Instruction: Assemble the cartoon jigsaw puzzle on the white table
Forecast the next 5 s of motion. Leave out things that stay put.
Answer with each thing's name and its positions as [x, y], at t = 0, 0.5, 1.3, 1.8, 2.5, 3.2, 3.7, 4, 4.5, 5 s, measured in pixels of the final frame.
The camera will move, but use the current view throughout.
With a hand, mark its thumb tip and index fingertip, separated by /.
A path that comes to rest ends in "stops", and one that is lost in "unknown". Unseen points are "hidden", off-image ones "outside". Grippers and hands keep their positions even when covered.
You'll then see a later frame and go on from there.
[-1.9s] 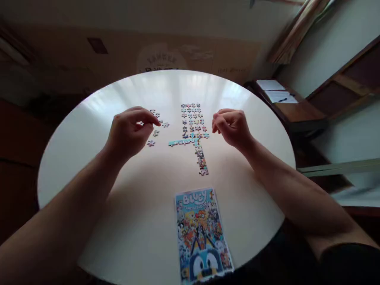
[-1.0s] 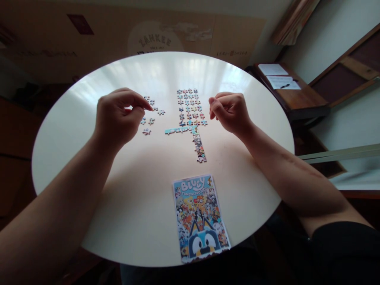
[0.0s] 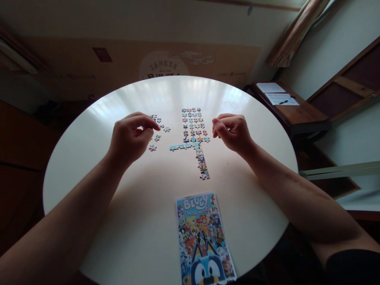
left hand: [151, 130]/[159, 132] [149, 129]/[159, 129] [123, 119]/[130, 112] [131, 119]/[134, 115] [132, 119]/[134, 112] [127, 117]/[124, 114] unknown
right hand: [214, 120]/[217, 141] [214, 120]/[217, 140] [215, 122]/[216, 141] [215, 120]/[216, 140] [217, 118]/[219, 138] [214, 123]/[215, 142] [207, 133]/[210, 152] [206, 137]/[209, 154] [205, 135]/[209, 151] [209, 126]/[211, 145]

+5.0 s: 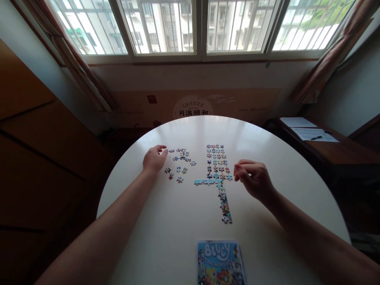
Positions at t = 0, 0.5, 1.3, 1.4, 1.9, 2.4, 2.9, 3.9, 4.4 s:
small reddish jigsaw piece: [179, 150] [179, 148] [178, 133] [182, 129] [219, 182] [220, 191] [221, 199] [229, 227] [229, 228]
left hand: [167, 150]/[166, 148] [179, 151]/[180, 150] [181, 134]/[176, 132] [182, 131]/[179, 127] [218, 183]/[222, 171] [221, 191]/[218, 189] [223, 196]/[218, 192] [219, 214]/[229, 223] [221, 215]/[229, 223]
right hand: [236, 167]/[238, 184] [241, 161]/[243, 179] [245, 157]/[246, 176] [243, 157]/[245, 176] [227, 179]/[229, 183] [227, 198]/[224, 195] [226, 205]/[223, 207] [236, 234]/[232, 233] [237, 236]/[230, 230]

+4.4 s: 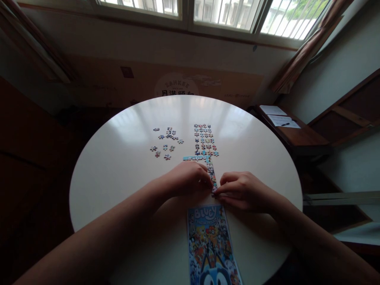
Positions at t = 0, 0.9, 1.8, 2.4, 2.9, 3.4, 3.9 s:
left hand: [207, 186]/[213, 192] [206, 185]/[213, 190] [184, 160]/[186, 158] [185, 159]/[187, 159] [185, 159]/[186, 157] [197, 176]/[185, 180] [193, 200]/[173, 199]
right hand: [221, 201]/[215, 197] [219, 197]/[213, 195] [218, 161]/[211, 161] [215, 161]/[210, 160] [221, 157]/[214, 156] [230, 149]/[224, 150] [230, 149]/[225, 150]

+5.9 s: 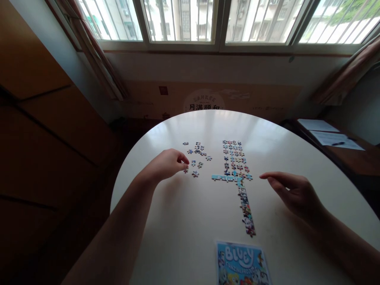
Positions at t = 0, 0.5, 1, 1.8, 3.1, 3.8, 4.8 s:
left hand: [188, 167]/[188, 167] [181, 161]/[181, 163] [176, 165]/[177, 165] [179, 167]/[180, 169] [193, 178]/[195, 179] [180, 151]/[186, 149] [174, 147]/[180, 147]

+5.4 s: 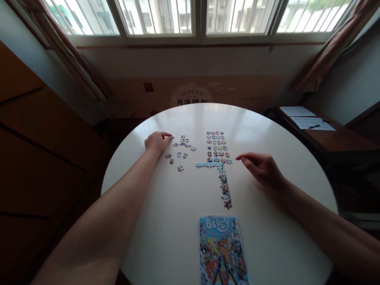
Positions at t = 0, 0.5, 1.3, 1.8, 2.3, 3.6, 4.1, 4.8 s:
small dark jigsaw corner piece: [173, 137] [186, 151] [229, 199] [230, 201] [227, 204] [228, 207] stops
right hand: [242, 160]/[236, 161] [243, 156]/[237, 158] [238, 209]/[234, 209] [238, 207]/[234, 210] [236, 211]/[231, 210] [234, 210]/[230, 211] [241, 202]/[234, 200] [241, 196]/[229, 191]

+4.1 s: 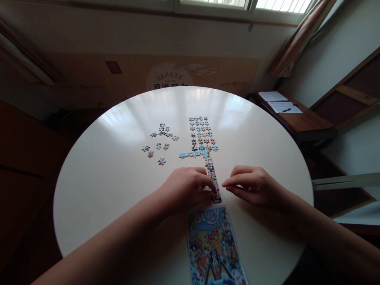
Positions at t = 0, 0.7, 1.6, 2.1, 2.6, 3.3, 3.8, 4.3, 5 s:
left hand: [214, 194]/[218, 193] [193, 158]/[176, 174] [201, 165]/[185, 175] [197, 162]/[184, 173] [156, 133]/[150, 149] [144, 130]/[137, 148] [158, 136]/[151, 151] stops
right hand: [229, 191]/[222, 190] [228, 185]/[216, 182] [226, 186]/[212, 171] [225, 186]/[210, 170] [224, 188]/[209, 170] [228, 139]/[210, 143] [232, 153]/[228, 162] [233, 163]/[232, 170] [235, 147]/[225, 153]

